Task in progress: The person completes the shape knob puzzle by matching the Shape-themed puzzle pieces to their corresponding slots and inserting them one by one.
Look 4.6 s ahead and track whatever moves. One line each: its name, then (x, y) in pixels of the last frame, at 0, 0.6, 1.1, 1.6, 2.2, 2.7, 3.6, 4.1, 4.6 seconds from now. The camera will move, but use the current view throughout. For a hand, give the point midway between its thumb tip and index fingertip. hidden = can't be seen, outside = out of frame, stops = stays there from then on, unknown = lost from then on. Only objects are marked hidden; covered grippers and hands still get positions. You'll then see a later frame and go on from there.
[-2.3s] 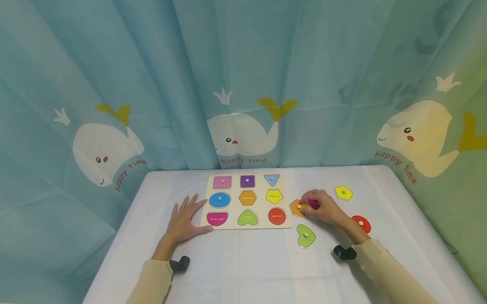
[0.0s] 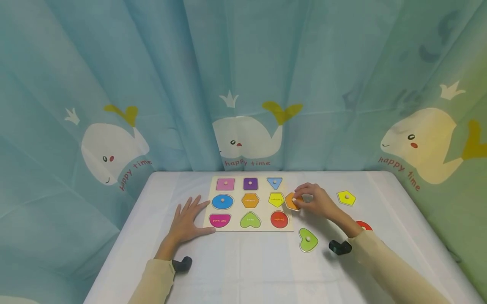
orange hexagon puzzle piece: (294, 201) (272, 195) (260, 197) (252, 198) stops
right hand: (294, 202) (272, 196) (260, 197) (252, 199) (249, 201) (249, 201) (249, 197) (279, 185) (319, 183)

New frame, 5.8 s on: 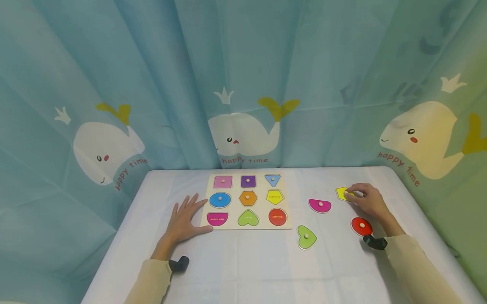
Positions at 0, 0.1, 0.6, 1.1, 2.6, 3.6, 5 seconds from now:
yellow pentagon puzzle piece: (345, 194) (344, 194) (345, 194) (344, 194) (297, 185) (276, 195) (275, 196)
right hand: (348, 194) (348, 194) (348, 194) (347, 195) (298, 184) (276, 196) (274, 197)

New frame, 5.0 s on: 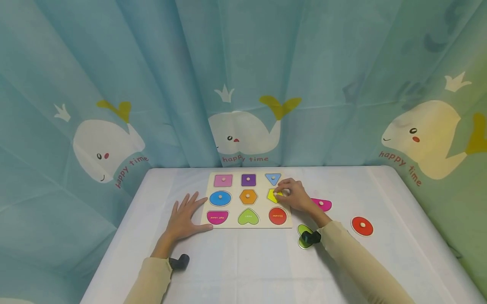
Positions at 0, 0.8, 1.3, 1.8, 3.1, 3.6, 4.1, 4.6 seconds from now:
magenta semicircle puzzle piece: (322, 204) (322, 204) (322, 204) (322, 204) (320, 205) (320, 204) (317, 199) (301, 192)
right hand: (275, 196) (277, 196) (296, 193) (315, 197) (320, 205) (321, 205) (320, 198) (303, 192)

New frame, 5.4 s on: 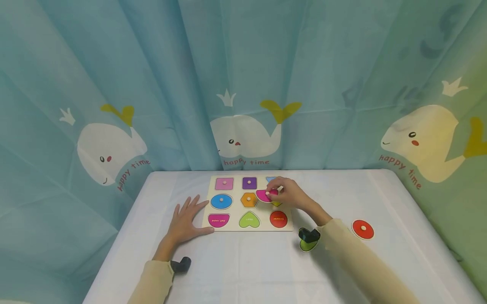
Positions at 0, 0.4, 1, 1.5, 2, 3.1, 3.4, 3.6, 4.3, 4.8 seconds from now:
magenta semicircle puzzle piece: (267, 195) (249, 200) (225, 213) (220, 218) stops
right hand: (267, 196) (249, 200) (224, 212) (218, 218) (217, 218) (219, 219) (233, 217) (247, 217) (290, 230) (307, 240)

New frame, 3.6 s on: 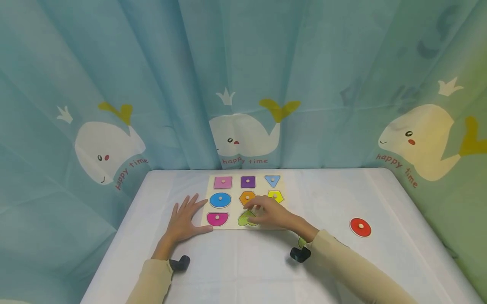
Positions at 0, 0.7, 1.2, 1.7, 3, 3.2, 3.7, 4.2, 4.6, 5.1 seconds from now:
green heart puzzle piece: (302, 242) (302, 242) (307, 239) (307, 238) (270, 213) (264, 212) (252, 216) (249, 219) stops
right hand: (246, 215) (289, 229) (305, 238) (306, 239) (270, 214) (264, 213) (251, 216) (247, 220) stops

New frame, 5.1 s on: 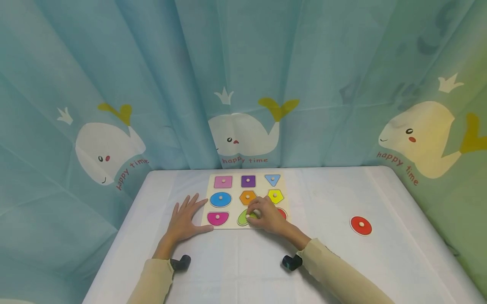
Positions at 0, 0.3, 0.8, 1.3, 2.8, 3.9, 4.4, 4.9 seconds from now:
right hand: (247, 219) (247, 219) (247, 219) (247, 219) (360, 216) (363, 227) stops

